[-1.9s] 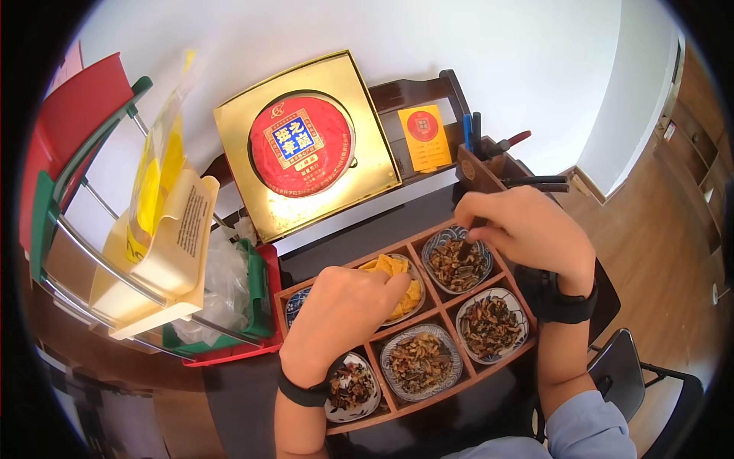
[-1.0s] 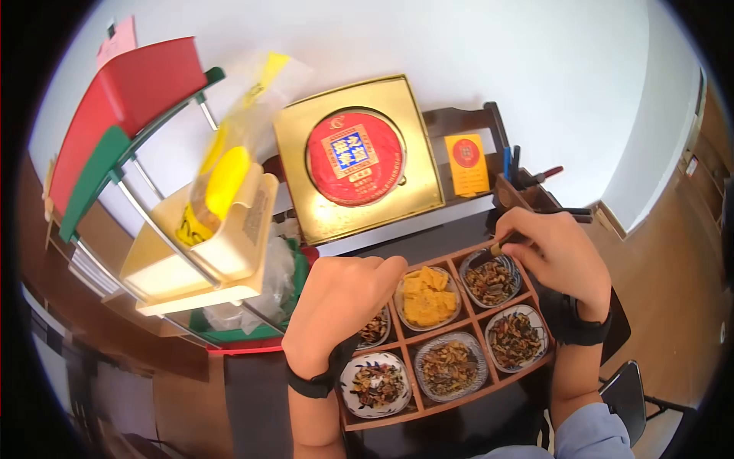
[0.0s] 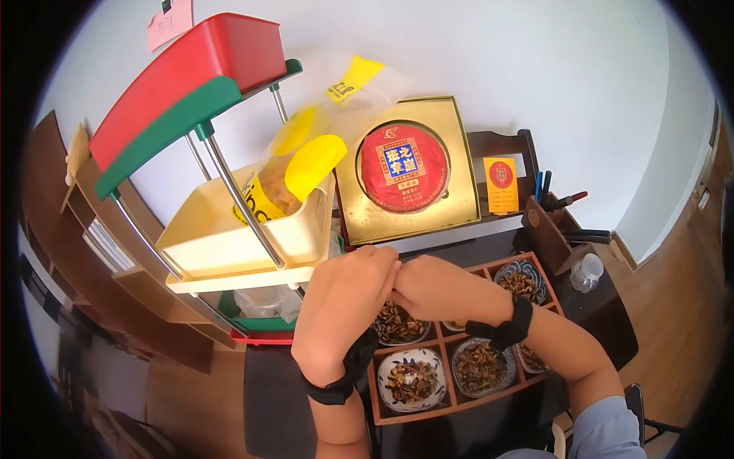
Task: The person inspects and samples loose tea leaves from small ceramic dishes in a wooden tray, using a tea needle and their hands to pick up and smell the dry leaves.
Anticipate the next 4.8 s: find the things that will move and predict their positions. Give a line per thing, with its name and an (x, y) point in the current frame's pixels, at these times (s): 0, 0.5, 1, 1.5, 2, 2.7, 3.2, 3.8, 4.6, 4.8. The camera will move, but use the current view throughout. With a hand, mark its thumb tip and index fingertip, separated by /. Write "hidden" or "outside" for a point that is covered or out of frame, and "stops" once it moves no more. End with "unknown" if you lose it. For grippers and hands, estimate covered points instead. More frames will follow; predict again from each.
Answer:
left hand: (394, 266)/(384, 265) (395, 265)/(392, 258) (392, 265)/(383, 267) (392, 268)/(382, 268) (382, 271)/(384, 260) (376, 272)/(383, 260) (388, 267)/(387, 257) (379, 270)/(386, 257) stops
right hand: (390, 294)/(402, 291) (388, 289)/(397, 286) (385, 290)/(393, 287) (385, 297)/(392, 294) (384, 294)/(387, 289) (382, 292)/(388, 291) (382, 284)/(383, 275) stops

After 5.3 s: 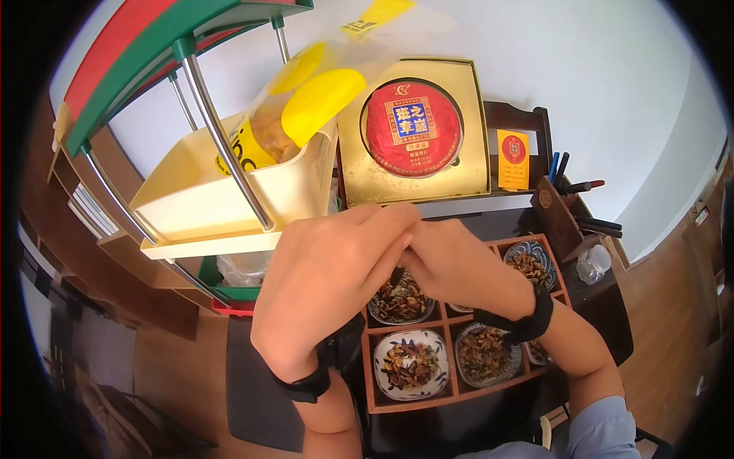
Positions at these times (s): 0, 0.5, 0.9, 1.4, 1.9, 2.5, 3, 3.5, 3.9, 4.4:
dark wooden tea needle: (398, 274) (404, 282) (412, 284) (423, 286) (434, 288) hidden hidden hidden (409, 292) (409, 285)
left hand: (399, 239)/(400, 222) (408, 235)/(386, 237) (449, 246)/(433, 242) (470, 272)/(448, 275) (415, 221)/(404, 187) (447, 233)/(443, 220) (456, 230)/(443, 228) (439, 230)/(436, 227) (417, 248)/(399, 209) (412, 244)/(406, 215)
right hand: (393, 250)/(392, 230) (402, 261)/(400, 250) (408, 254)/(408, 243) (416, 271)/(417, 246) (421, 256)/(419, 225) (407, 269)/(405, 260) (399, 269)/(394, 253) (399, 272)/(400, 257) (403, 277)/(388, 232) (418, 269)/(415, 221)

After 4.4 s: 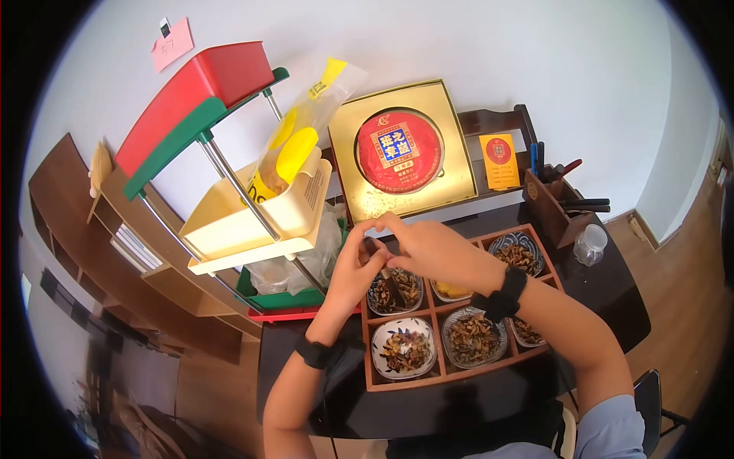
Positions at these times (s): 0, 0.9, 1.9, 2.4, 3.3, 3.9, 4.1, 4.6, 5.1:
left hand: (386, 244)/(381, 222) (383, 220)/(372, 258) (390, 223)/(379, 257) (382, 220)/(373, 255) (395, 240)/(394, 262) (376, 233)/(374, 228) (379, 234)/(381, 232) (378, 239)/(377, 236) (381, 229)/(378, 225)
right hand: (390, 262)/(380, 225) (406, 289)/(415, 278) (422, 299)/(427, 295) (418, 296)/(427, 292) (391, 243)/(386, 220) (349, 244)/(356, 247) (350, 239)/(353, 237) (356, 246)/(353, 249) (356, 242)/(354, 247)

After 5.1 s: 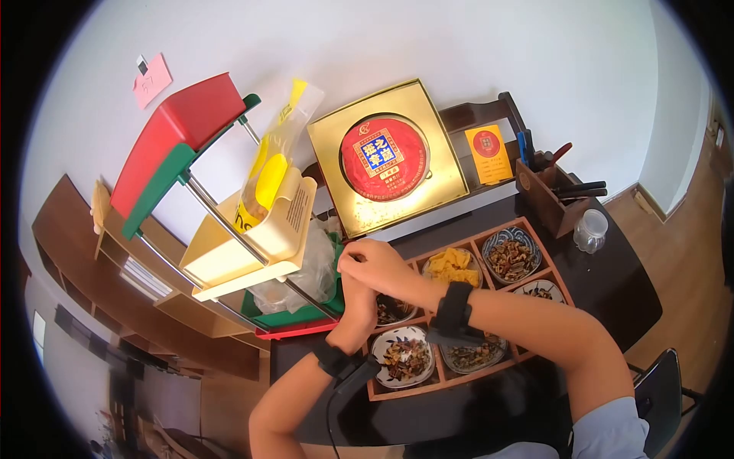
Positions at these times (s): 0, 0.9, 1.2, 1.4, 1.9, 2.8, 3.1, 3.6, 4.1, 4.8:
dark wooden tea needle: hidden (523, 207) (523, 221) (518, 234) (504, 232) hidden hidden hidden hidden hidden
left hand: (367, 242)/(365, 237) (362, 224)/(375, 229) (386, 255)/(386, 252) (420, 290)/(410, 285) (412, 289)/(395, 287) (441, 334)/(460, 272) (457, 333)/(469, 269) (446, 328)/(460, 259) (445, 331)/(455, 275) (447, 329)/(450, 281)
right hand: (343, 258)/(343, 262) (510, 168)/(514, 189) (512, 169)/(524, 199) (509, 188)/(528, 217) (500, 183)/(524, 207) (440, 312)/(453, 333) (445, 311)/(445, 329) (434, 308)/(438, 326) (435, 317)/(433, 329) (430, 326)/(432, 334)

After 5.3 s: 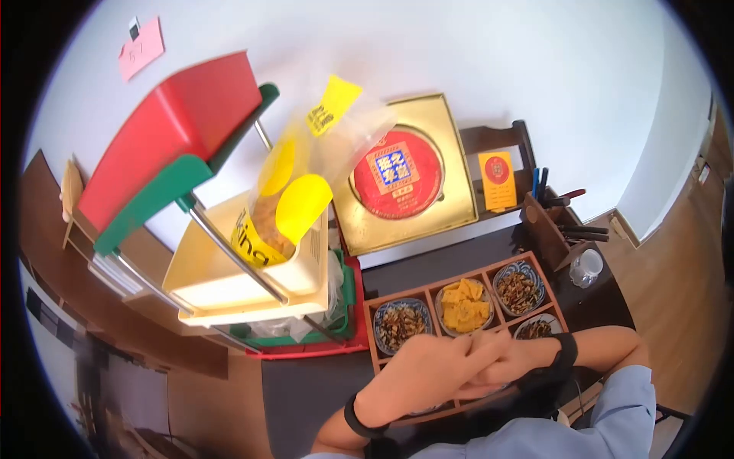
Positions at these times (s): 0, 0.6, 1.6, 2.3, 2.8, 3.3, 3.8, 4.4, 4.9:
left hand: (483, 379)/(497, 334) (497, 379)/(511, 333) (493, 379)/(502, 334) (490, 376)/(500, 331) (488, 372)/(500, 323) (453, 366)/(444, 358) (462, 385)/(456, 380) (460, 376)/(452, 374) (454, 377)/(449, 373)
right hand: (463, 375)/(467, 386) (467, 368)/(471, 380) (468, 370)/(469, 384) (471, 370)/(459, 378) (468, 359)/(463, 367) (476, 367)/(500, 365) (474, 364)/(490, 370) (473, 370)/(492, 368) (476, 382)/(494, 380)

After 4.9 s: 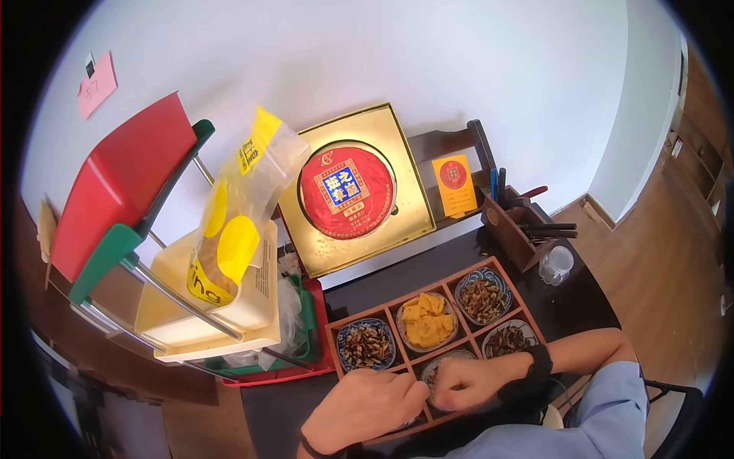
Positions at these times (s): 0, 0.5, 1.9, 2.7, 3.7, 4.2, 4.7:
left hand: (412, 400)/(405, 397) (411, 397)/(402, 396) (408, 397)/(392, 397) (408, 402)/(392, 402) (400, 402)/(394, 399) stops
right hand: (435, 403)/(458, 398) (433, 392)/(459, 388) (424, 396)/(449, 391) (430, 386)/(458, 382) (426, 401)/(449, 395) stops

